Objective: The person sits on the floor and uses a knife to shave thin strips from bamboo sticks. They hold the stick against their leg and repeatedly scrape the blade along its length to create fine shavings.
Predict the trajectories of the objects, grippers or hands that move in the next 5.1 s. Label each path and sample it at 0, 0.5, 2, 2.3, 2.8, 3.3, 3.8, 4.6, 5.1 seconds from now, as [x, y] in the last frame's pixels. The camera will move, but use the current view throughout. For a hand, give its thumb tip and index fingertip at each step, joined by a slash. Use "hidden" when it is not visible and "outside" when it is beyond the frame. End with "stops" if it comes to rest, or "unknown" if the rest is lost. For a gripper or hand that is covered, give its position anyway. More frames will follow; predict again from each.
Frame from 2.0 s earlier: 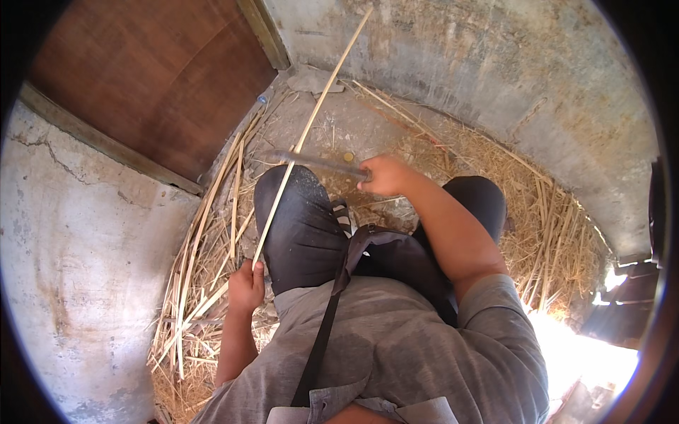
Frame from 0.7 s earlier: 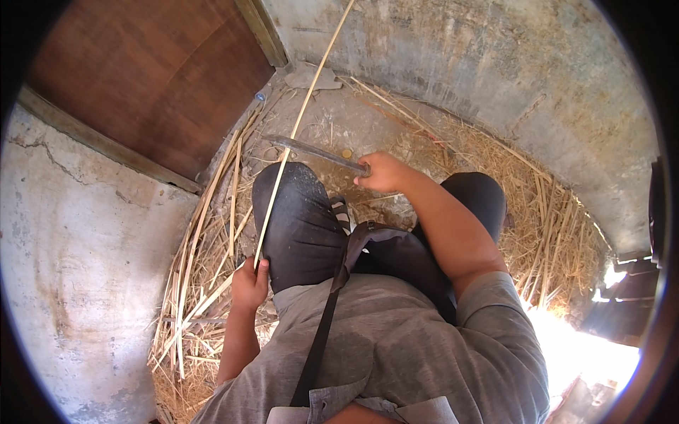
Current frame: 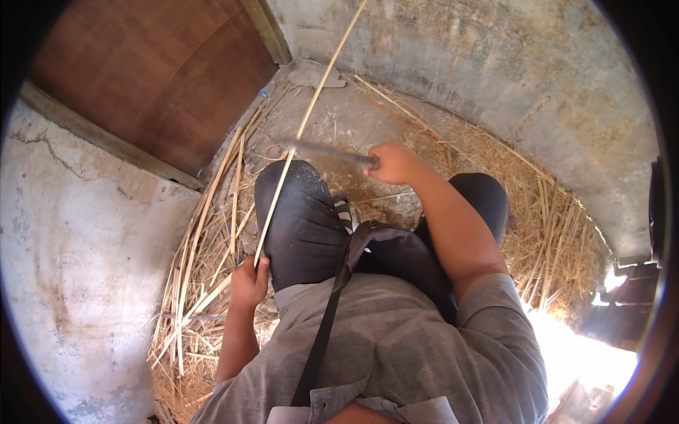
long dark-bladed knife: [331, 153] [318, 166] [319, 170] [317, 172] [316, 172] [327, 148] [324, 158] [336, 139] [322, 155]
right hand: [367, 174]/[371, 161] [361, 186]/[363, 170] [359, 190]/[362, 174] [362, 185]/[367, 172] [357, 190]/[361, 177] [365, 175]/[370, 162] [362, 179]/[367, 164] [369, 169]/[374, 154] [358, 184]/[362, 168]

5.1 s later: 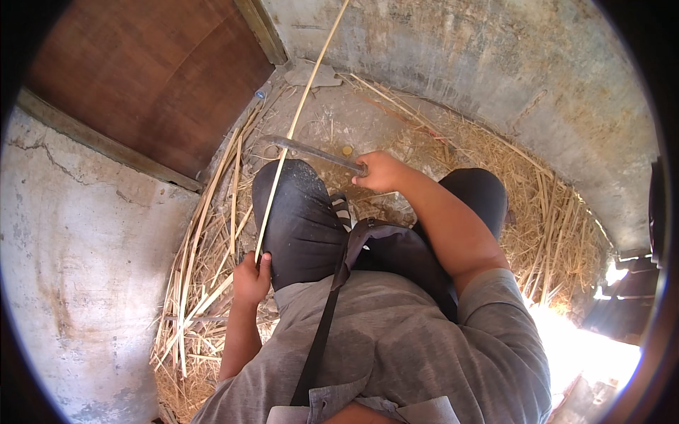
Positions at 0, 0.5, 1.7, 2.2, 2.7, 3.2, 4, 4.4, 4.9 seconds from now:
long thin bamboo strip: [295, 122] [295, 121] [291, 124] [299, 126] stops
long dark-bladed knife: [318, 154] [316, 155] [314, 155] [313, 184] [329, 161] [344, 143] [337, 144] [344, 137] [308, 187]
right hand: [355, 182]/[358, 166] [353, 183]/[357, 168] [348, 186]/[356, 173] [358, 186]/[362, 169] [367, 175]/[370, 160] [370, 172]/[375, 157] [367, 172]/[372, 157] [371, 167]/[375, 152] [352, 195]/[354, 180]

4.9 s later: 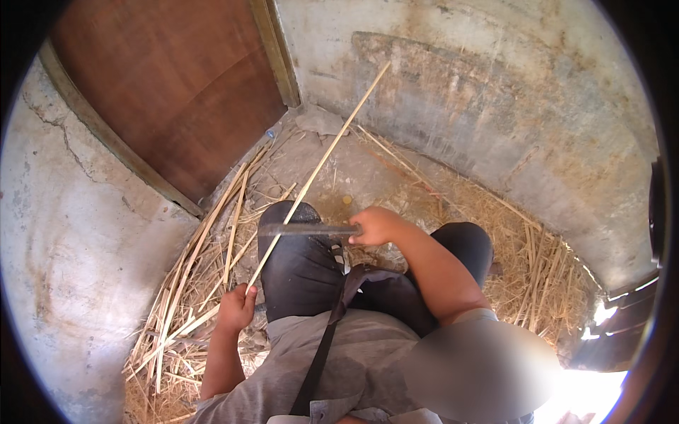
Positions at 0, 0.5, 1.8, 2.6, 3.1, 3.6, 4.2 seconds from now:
long dark-bladed knife: [311, 229] [317, 218] [341, 188] [325, 206] [353, 177] [324, 212] [316, 219]
right hand: [352, 241]/[354, 228] [354, 239]/[358, 225] [363, 222]/[371, 209] [356, 232]/[362, 219] [371, 213]/[381, 201] [360, 231]/[364, 217] [353, 241]/[356, 226]

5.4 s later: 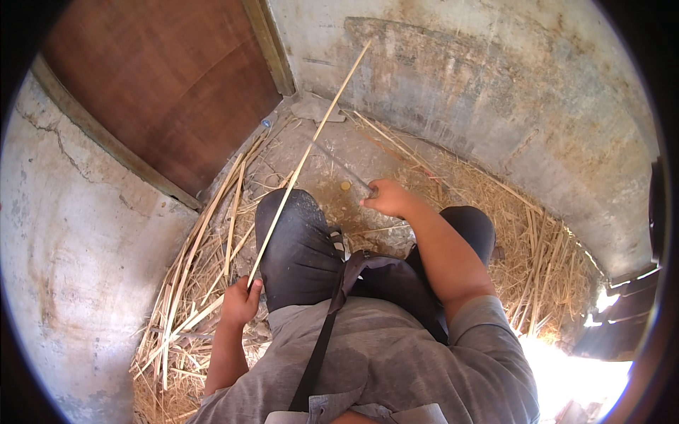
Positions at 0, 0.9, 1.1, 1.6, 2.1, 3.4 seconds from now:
long dark-bladed knife: [342, 165] [314, 208] [326, 189] [322, 190] [341, 175] [351, 156]
right hand: [361, 206]/[370, 191] [352, 228]/[355, 212] [357, 213]/[364, 199] [355, 222]/[361, 208] [362, 206]/[368, 192] [368, 196]/[378, 184]

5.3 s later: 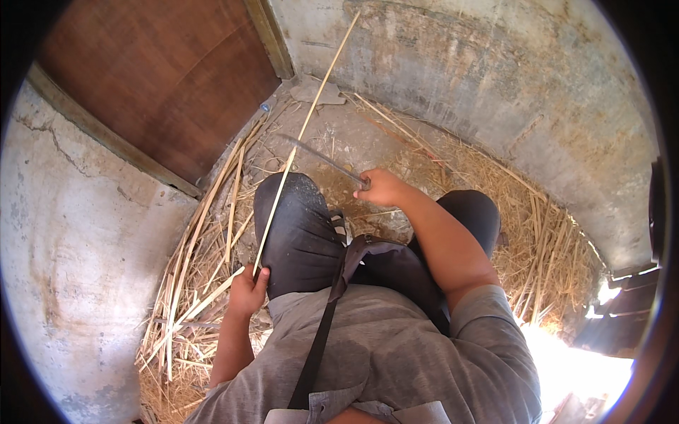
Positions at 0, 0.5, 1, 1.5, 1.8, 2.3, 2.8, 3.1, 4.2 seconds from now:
long dark-bladed knife: [327, 160] [325, 164] [342, 156] [313, 190] [347, 145] [337, 155] [310, 199] [329, 167] [320, 180]
right hand: [355, 197]/[363, 183] [355, 198]/[362, 185] [371, 185]/[374, 172] [352, 207]/[357, 191] [367, 184]/[377, 170] [365, 188]/[371, 175] [352, 216]/[353, 202] [360, 194]/[367, 180] [356, 202]/[362, 188]

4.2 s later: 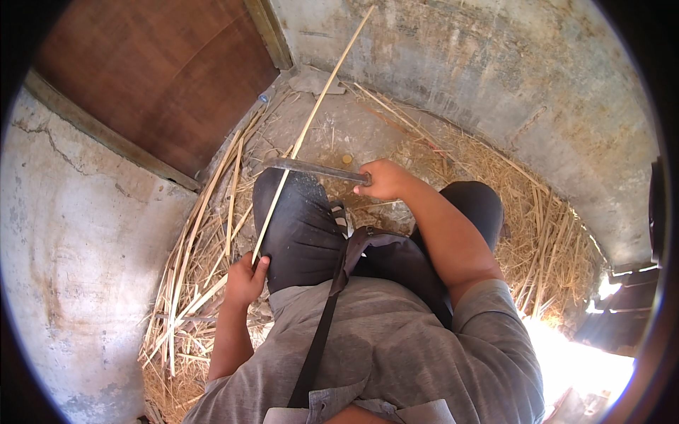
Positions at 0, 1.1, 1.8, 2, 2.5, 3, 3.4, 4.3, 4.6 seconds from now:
long thin bamboo strip: [304, 130] [305, 132] [305, 135] [304, 133] [302, 132] [308, 137] [308, 134] [309, 145] [310, 142]
long dark-bladed knife: [320, 171] [312, 186] [327, 161] [334, 147] [312, 184] [308, 190] [340, 142] [310, 189] [353, 129]
right hand: [357, 193]/[363, 179] [355, 199]/[359, 185] [362, 187]/[367, 174] [365, 181]/[371, 169] [352, 201]/[356, 184] [353, 203]/[354, 186] [367, 178]/[374, 165] [353, 200]/[355, 184] [374, 167]/[385, 155]

